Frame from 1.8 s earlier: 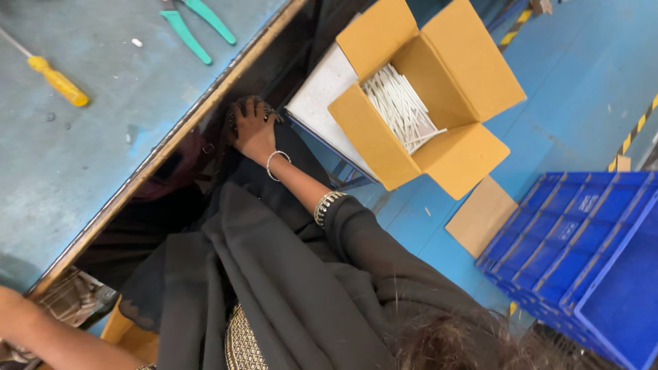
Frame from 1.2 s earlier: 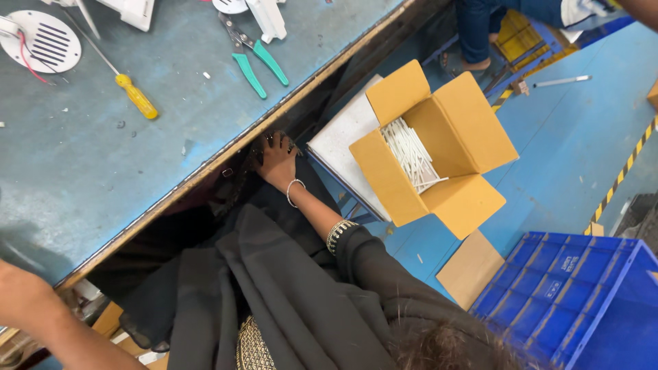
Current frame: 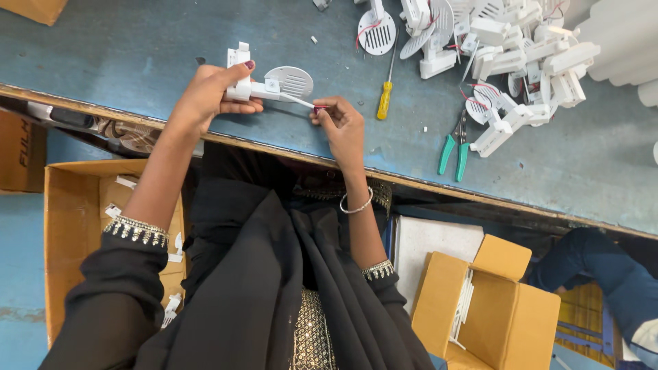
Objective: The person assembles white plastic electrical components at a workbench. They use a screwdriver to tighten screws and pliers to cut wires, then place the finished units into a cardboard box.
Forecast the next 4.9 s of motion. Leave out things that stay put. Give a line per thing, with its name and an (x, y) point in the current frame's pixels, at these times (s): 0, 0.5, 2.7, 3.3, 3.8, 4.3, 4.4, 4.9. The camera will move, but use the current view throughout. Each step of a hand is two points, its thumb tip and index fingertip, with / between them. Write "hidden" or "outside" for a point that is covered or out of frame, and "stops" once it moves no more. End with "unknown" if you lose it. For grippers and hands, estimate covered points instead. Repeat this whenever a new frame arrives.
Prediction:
white track-light mount with round slotted disc: (265, 86) (275, 90) (248, 63) (274, 64) (275, 51) (271, 48) (272, 49) (241, 52)
left hand: (248, 63)/(256, 86) (255, 63)/(254, 72) (312, 98)/(309, 72) (316, 104)/(317, 90) (310, 89)/(315, 88) (313, 91)/(319, 84) (313, 94)/(318, 82) (313, 103)/(303, 70)

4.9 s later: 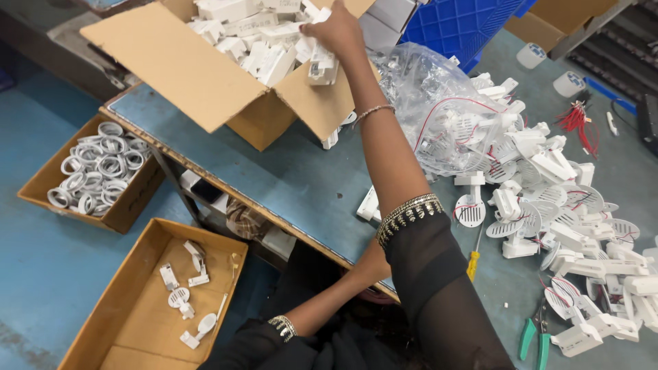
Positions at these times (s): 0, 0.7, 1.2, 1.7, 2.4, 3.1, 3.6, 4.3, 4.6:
white track-light mount with round slotted disc: (370, 206) (377, 213) (382, 230) (388, 233) (382, 238) (386, 236) (381, 239) (377, 246) (377, 247)
white rectangular LED driver: (323, 60) (463, 193) (446, 249) (441, 270) (426, 281) (429, 284) (421, 291) (426, 294) (426, 294)
white rectangular LED driver: (307, 45) (440, 154) (426, 224) stops
yellow-handled screwdriver: (475, 255) (475, 255) (475, 255) (475, 255) (477, 269) (595, 324) (439, 297) (490, 301) (483, 297)
left hand: (412, 255)/(410, 230) (403, 237)/(404, 236) (408, 253)/(406, 253) (411, 256)/(409, 255) (405, 264)/(403, 260) (405, 262)/(406, 259) (405, 272)/(403, 267) (400, 283)/(398, 276) (399, 282)/(398, 277)
right hand: (302, 28)/(330, 9) (456, 134)/(478, 136) (483, 216)/(474, 216) (479, 264)/(473, 269) (466, 294)/(463, 275) (587, 309)/(608, 305) (417, 303)/(424, 280) (570, 308)/(522, 316) (557, 300)/(512, 309)

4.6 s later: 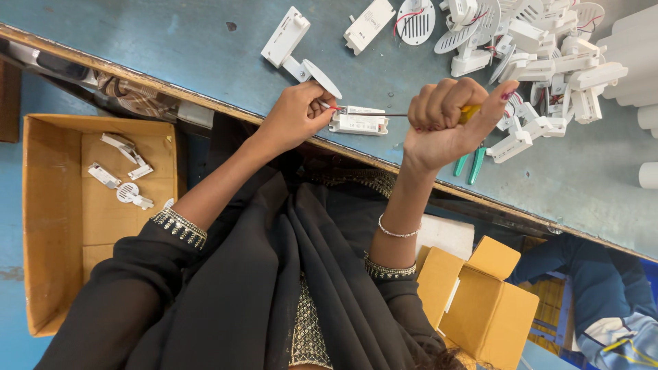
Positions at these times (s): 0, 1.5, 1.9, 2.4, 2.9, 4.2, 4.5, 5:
yellow-handled screwdriver: (422, 114) (407, 101) (408, 100) (406, 102) (414, 106) (416, 111) (416, 108) (408, 98)
right hand: (518, 103)/(458, 124) (483, 65)/(442, 103) (483, 67)/(445, 104) (475, 61)/(447, 98) (483, 72)/(454, 107) (480, 80)/(452, 115) (479, 74)/(449, 110) (463, 45)/(438, 87)

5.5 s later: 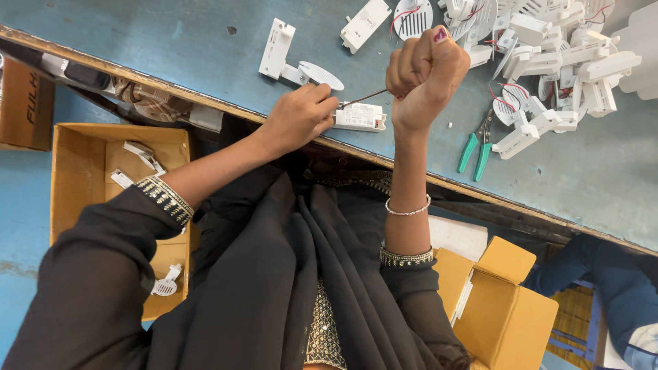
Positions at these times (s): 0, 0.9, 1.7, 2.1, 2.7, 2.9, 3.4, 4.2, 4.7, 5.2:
white rectangular LED driver: (359, 116) (359, 116) (359, 116) (359, 116) (359, 116) (359, 116) (357, 124) (348, 129) stops
yellow-handled screwdriver: (397, 87) (396, 91) (422, 79) (426, 103) stops
small grey terminal cover: hidden hidden hidden hidden (378, 23) (379, 92) (357, 114) (351, 114) (347, 112) (345, 113)
left hand: (330, 119)/(328, 110) (337, 103)/(334, 99) (338, 106)/(337, 99) (333, 108)/(338, 102) (334, 111)/(333, 106) (335, 112)/(337, 99) (337, 112)/(340, 95) (329, 114)/(338, 94) stops
right hand: (447, 35)/(428, 79) (443, 45)/(422, 85) (410, 62)/(412, 77) (378, 1)/outside (376, 40)/(376, 24) (376, 99)/(382, 81) (363, 127)/(369, 106) (342, 125)/(351, 105) (346, 122)/(345, 102) (341, 123)/(343, 107)

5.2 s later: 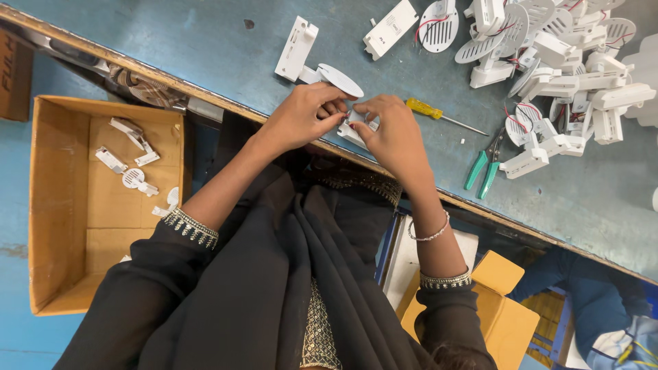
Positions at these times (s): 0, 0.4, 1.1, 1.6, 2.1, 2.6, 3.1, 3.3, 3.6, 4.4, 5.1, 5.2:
white track-light mount with round slotted disc: (311, 73) (312, 74) (316, 84) (318, 84) (317, 91) (318, 91) (318, 90) (313, 94) (220, 134) (124, 183) (145, 172) (137, 182)
white rectangular LED driver: (356, 131) (356, 134) (369, 123) (367, 121) (368, 129) (367, 130) (368, 125) (365, 131) (291, 167) (125, 191) (147, 181) (140, 187)
small grey terminal cover: (357, 115) (354, 117) (359, 115) (359, 116) (357, 123) (358, 124) (359, 120) (356, 126) (291, 151) hidden hidden hidden
left hand: (342, 114)/(350, 97) (340, 115)/(351, 97) (350, 126)/(354, 102) (349, 121)/(354, 101) (351, 130)/(356, 112) (348, 133)/(356, 110) (350, 130)/(355, 107) (348, 139)/(355, 112) (273, 172)/(254, 146) (120, 165)/(105, 168) (153, 169)/(149, 172) (156, 161)/(160, 164)
right hand: (352, 125)/(356, 108) (352, 128)/(361, 113) (356, 138)/(368, 112) (362, 134)/(368, 108) (358, 139)/(365, 116) (358, 142)/(367, 117) (361, 141)/(367, 117) (356, 145)/(364, 120) (283, 166)/(297, 137) (385, 172)/(386, 154) (429, 212)/(428, 199) (425, 193)/(423, 180)

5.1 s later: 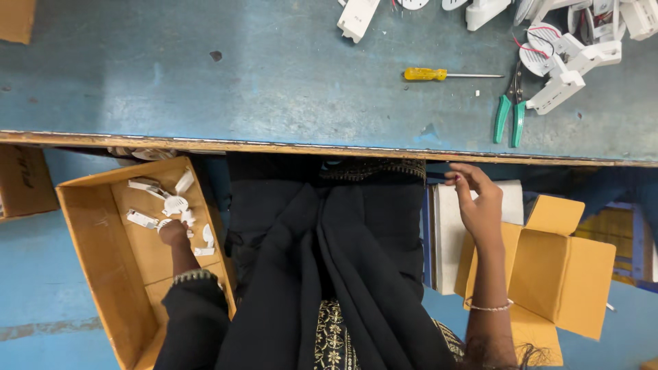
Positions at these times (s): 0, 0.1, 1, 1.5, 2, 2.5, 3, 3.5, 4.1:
white track-light mount with round slotted disc: (173, 218) (169, 230) (187, 257) (187, 257) (187, 257) (187, 257) hidden hidden hidden
white rectangular LED driver: (358, 15) (358, 15) (351, 22) (377, 84) (430, 129) stops
white track-light mount with round slotted disc: hidden hidden outside outside (300, 97) (283, 85) (278, 88) (282, 86) (286, 84)
left hand: (178, 212)/(176, 217) (179, 204)/(183, 206) outside outside (264, 76)/(279, 83) (259, 50)/(265, 54) (317, 117)/(319, 98) (320, 105)/(320, 100) (319, 106)/(322, 93)
right hand: (457, 175)/(452, 162) (448, 157)/(442, 145) (373, 25)/(374, 17) (391, 76)/(400, 64) (374, 128)/(382, 102) (329, 120)/(329, 116) (327, 107)/(328, 104) (337, 102)/(336, 99) (334, 107)/(331, 99)

